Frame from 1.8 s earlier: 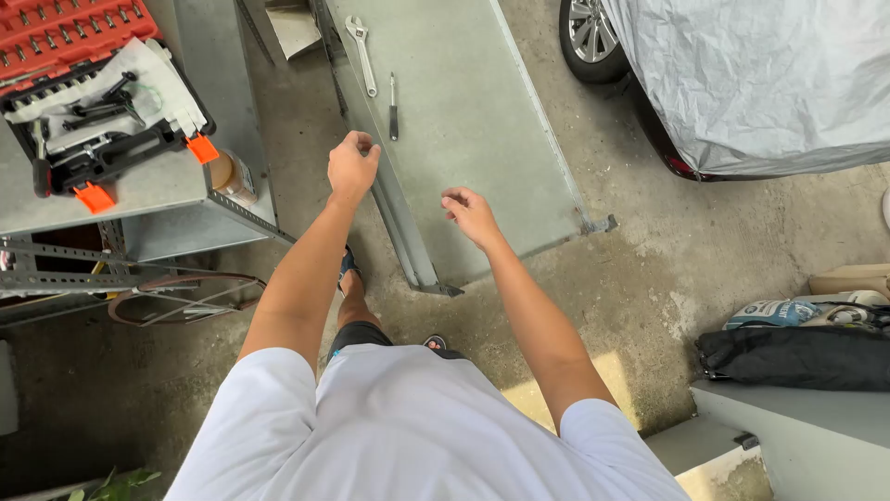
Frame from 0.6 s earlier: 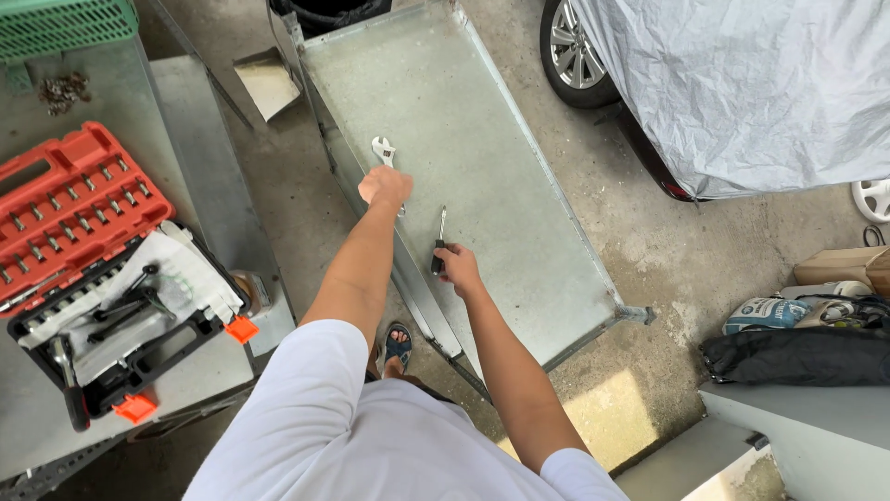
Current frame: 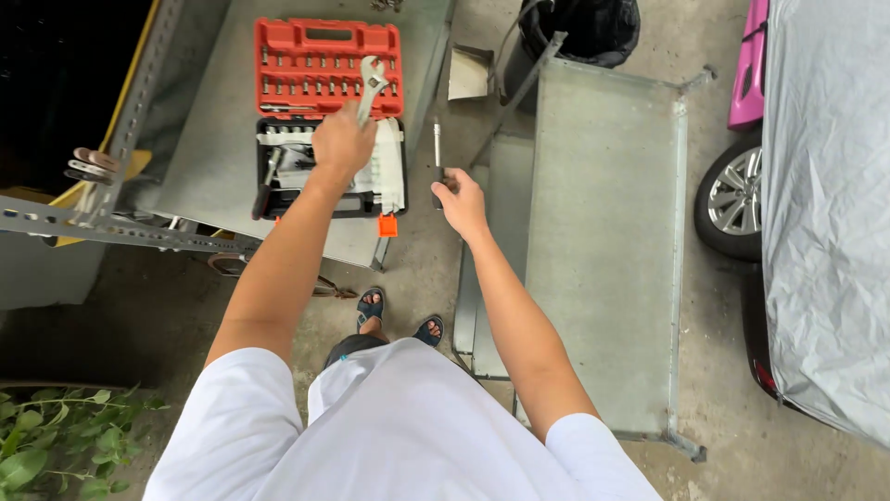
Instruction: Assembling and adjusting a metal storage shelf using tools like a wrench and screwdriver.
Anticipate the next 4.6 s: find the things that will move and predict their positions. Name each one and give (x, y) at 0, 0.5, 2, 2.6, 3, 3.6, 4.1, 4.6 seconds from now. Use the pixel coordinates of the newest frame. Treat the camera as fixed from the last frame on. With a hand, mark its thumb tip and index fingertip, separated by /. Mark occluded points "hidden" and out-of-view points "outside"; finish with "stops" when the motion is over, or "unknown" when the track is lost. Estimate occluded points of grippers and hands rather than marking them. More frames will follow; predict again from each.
silver adjustable wrench: (369, 95) (292, 104) hidden hidden hidden hidden hidden hidden
black-handled screwdriver: (438, 166) (326, 137) hidden hidden hidden hidden hidden hidden
grey metal shelf unit: (601, 250) (601, 250) (604, 221) (681, 322) (690, 353) (686, 346) (717, 360) (712, 362)
left hand: (372, 120)/(355, 115) (299, 133)/(285, 121) (529, 243)/(533, 228) (608, 344)/(612, 327) (629, 384)/(631, 366) (633, 358)/(620, 348) (636, 367)/(619, 360) (614, 483)/(595, 469)
right hand: (435, 184)/(441, 175) (331, 159)/(345, 149) (568, 425)/(573, 420) outside outside outside outside outside

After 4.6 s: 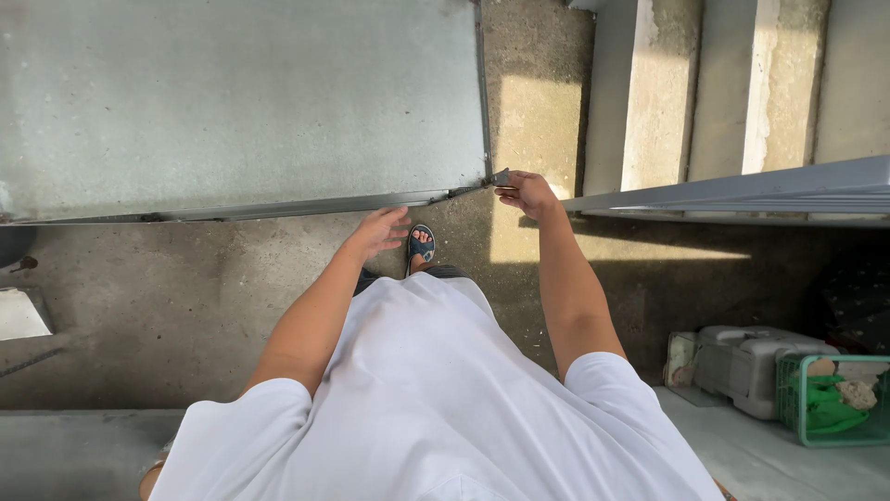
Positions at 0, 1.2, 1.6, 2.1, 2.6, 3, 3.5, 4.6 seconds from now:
grey metal shelf unit: (236, 97) (248, 74) stops
left hand: (405, 212)/(404, 217) (476, 181)/(480, 179) (478, 176)/(477, 174) (482, 176)/(480, 173) (345, 153)/(341, 155) (181, 380)/(181, 377) outside outside
right hand: (507, 181)/(502, 177) (485, 189)/(472, 191) (483, 186)/(475, 187) (482, 186)/(476, 189) (343, 209)/(349, 218) (213, 348)/(220, 348) outside outside

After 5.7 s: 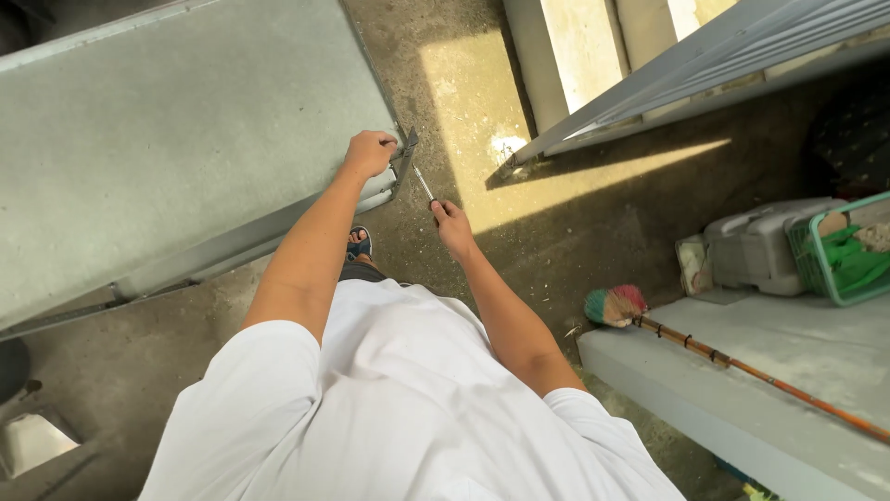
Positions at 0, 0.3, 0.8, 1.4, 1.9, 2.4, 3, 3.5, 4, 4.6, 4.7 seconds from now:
left hand: (393, 145)/(394, 143) (405, 157)/(406, 154) (408, 155)/(407, 152) (407, 155)/(409, 152) (405, 159)/(410, 156) (403, 154)/(411, 151) (394, 159)/(402, 158) (403, 153)/(404, 150) (404, 151)/(400, 151) (396, 152)/(398, 151) (395, 151)/(400, 150)
right hand: (434, 203)/(429, 212) (428, 198)/(423, 206) (432, 192)/(416, 202) (433, 188)/(416, 197) (420, 193)/(419, 206) (428, 185)/(412, 189) (421, 189)/(427, 180) (418, 189)/(411, 192) (423, 191)/(425, 187) (423, 185)/(415, 195) (420, 185)/(421, 188)

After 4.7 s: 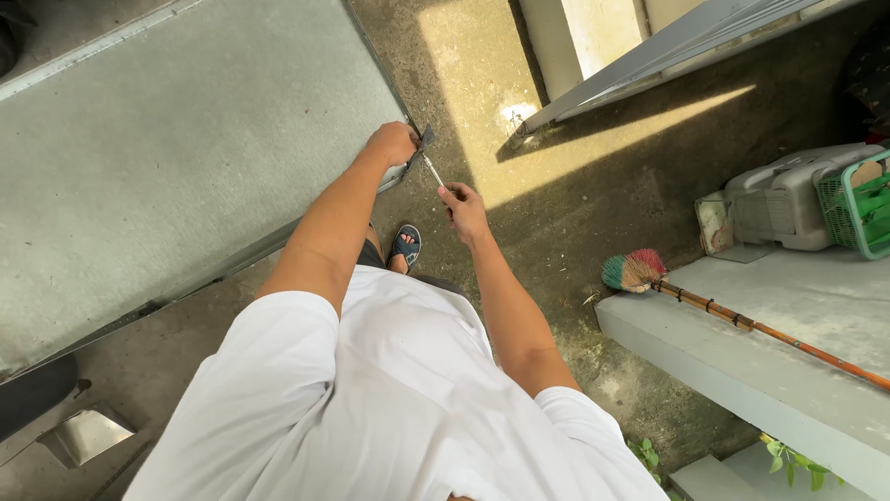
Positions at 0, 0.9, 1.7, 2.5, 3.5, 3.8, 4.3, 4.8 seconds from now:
black-handled screwdriver: (441, 182) (436, 181) (437, 185) (436, 184) (435, 184) (436, 182) (436, 184) (440, 162)
right hand: (440, 185)/(441, 187) (438, 184)/(433, 185) (443, 185)/(436, 186) (442, 182)/(432, 190) (437, 186)/(432, 189) (434, 188)/(434, 185) (435, 188)/(434, 186) (425, 159)/(423, 157)

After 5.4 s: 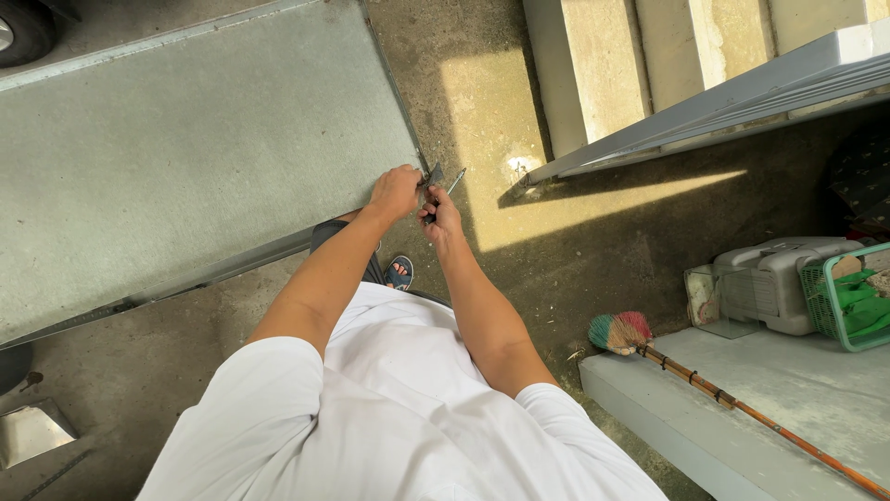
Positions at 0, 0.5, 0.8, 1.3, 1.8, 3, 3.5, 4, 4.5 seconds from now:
black-handled screwdriver: (446, 195) (463, 210) (472, 218) (477, 221) (407, 235) (361, 328) (474, 328) (469, 255) (500, 159)
left hand: (417, 190)/(413, 185) (415, 192)/(413, 188) (413, 192)/(412, 189) (412, 199)/(415, 183) (392, 229)/(402, 231) (371, 299)/(378, 290) (360, 304)/(366, 298) (335, 279)/(341, 274) (364, 189)/(370, 187)
right hand: (433, 186)/(433, 187) (450, 207)/(452, 205) (459, 217)/(460, 213) (462, 221)/(463, 218) (400, 247)/(405, 239) (360, 343)/(362, 329) (463, 332)/(465, 337) (460, 263)/(454, 257) (498, 161)/(488, 159)

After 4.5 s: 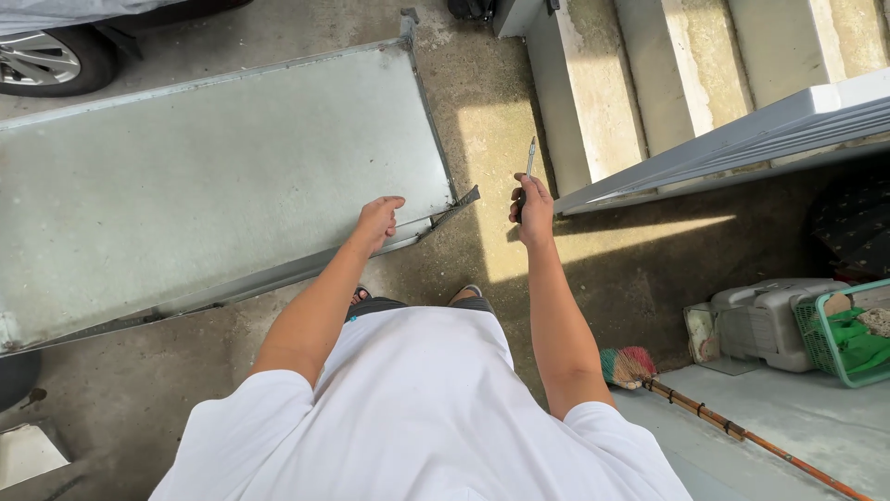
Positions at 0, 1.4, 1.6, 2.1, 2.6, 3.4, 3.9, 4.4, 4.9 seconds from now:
black-handled screwdriver: (527, 175) (446, 32) (443, 38) (426, 37) (416, 34) (454, 46) (423, 58) stops
left hand: (401, 202)/(404, 200) (422, 89)/(409, 64) (423, 91)/(400, 44) (418, 92)/(399, 46) (422, 90)/(403, 42) (419, 106)/(401, 66) stops
right hand: (526, 176)/(515, 176) (450, 37)/(446, 40) (446, 36)/(442, 39) (411, 37)/(412, 50) (408, 47)/(410, 47) (446, 57)/(444, 55) (412, 69)/(412, 70) stops

